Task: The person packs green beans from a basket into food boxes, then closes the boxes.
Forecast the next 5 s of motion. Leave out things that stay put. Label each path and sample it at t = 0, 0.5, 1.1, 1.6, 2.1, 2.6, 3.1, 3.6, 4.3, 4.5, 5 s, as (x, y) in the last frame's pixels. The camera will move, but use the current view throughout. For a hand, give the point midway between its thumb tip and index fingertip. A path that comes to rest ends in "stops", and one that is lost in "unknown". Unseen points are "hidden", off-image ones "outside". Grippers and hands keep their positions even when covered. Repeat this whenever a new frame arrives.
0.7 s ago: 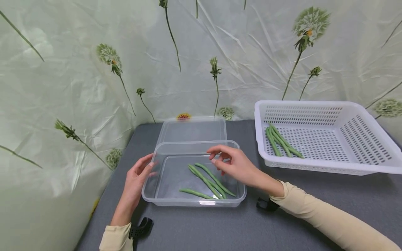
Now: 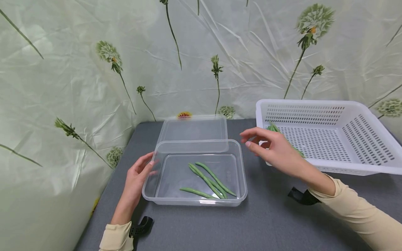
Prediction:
green bean: (285, 140) (285, 140) (285, 140) (285, 140) (284, 141) (287, 141) (295, 131) (294, 128) (282, 134) (277, 134) (256, 145)
right hand: (242, 142) (266, 131) (278, 130) (281, 129) (276, 137) (279, 135) (286, 127) (285, 121) (274, 125) (269, 124) (251, 136)

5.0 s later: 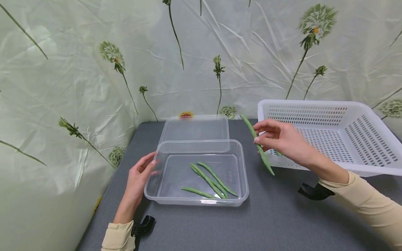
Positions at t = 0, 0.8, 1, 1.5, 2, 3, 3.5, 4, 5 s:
green bean: (258, 145) (225, 157) (218, 168) (210, 178) (207, 190) stops
right hand: (253, 136) (219, 150) (210, 160) (204, 177) (204, 176) (250, 147) (272, 131) (272, 125) (270, 133)

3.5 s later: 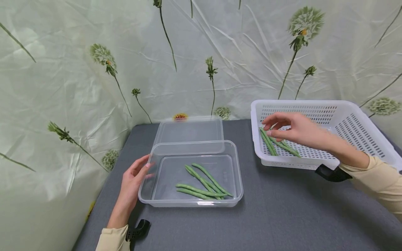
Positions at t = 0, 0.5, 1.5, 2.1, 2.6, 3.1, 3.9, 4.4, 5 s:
green bean: (280, 145) (280, 145) (277, 143) (276, 144) (280, 140) (283, 135) (279, 124) (272, 124) (247, 129)
right hand: (265, 130) (265, 125) (263, 132) (265, 136) (266, 131) (268, 122) (272, 108) (267, 106) (244, 113)

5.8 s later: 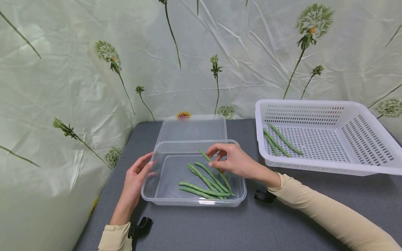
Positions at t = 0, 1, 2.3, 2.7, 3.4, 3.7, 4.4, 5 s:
green bean: (285, 140) (285, 140) (285, 140) (285, 140) (285, 140) (285, 140) (286, 136) (291, 128)
right hand: (205, 161) (210, 165) (271, 128) (278, 122) (279, 133) (279, 137) (279, 134) (287, 125)

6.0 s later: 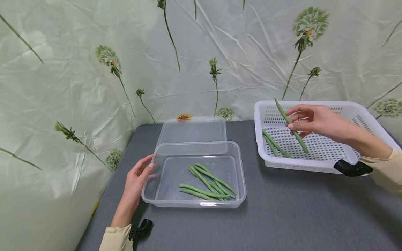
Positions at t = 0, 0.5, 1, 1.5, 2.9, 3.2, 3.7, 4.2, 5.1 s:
green bean: (291, 126) (275, 129) (254, 136) (225, 155) (219, 180) stops
right hand: (287, 122) (273, 126) (251, 134) (221, 154) (214, 169) (226, 159) (258, 142) (273, 131) (274, 136)

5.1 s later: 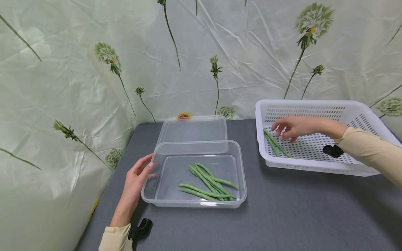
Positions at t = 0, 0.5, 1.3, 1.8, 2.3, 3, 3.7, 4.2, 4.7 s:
green bean: (277, 144) (278, 144) (282, 138) (288, 131) (291, 130) (273, 136) (244, 146) (221, 162) (211, 176)
right hand: (276, 135) (273, 141) (275, 133) (280, 124) (282, 121) (269, 127) (242, 140) (216, 156) (204, 175)

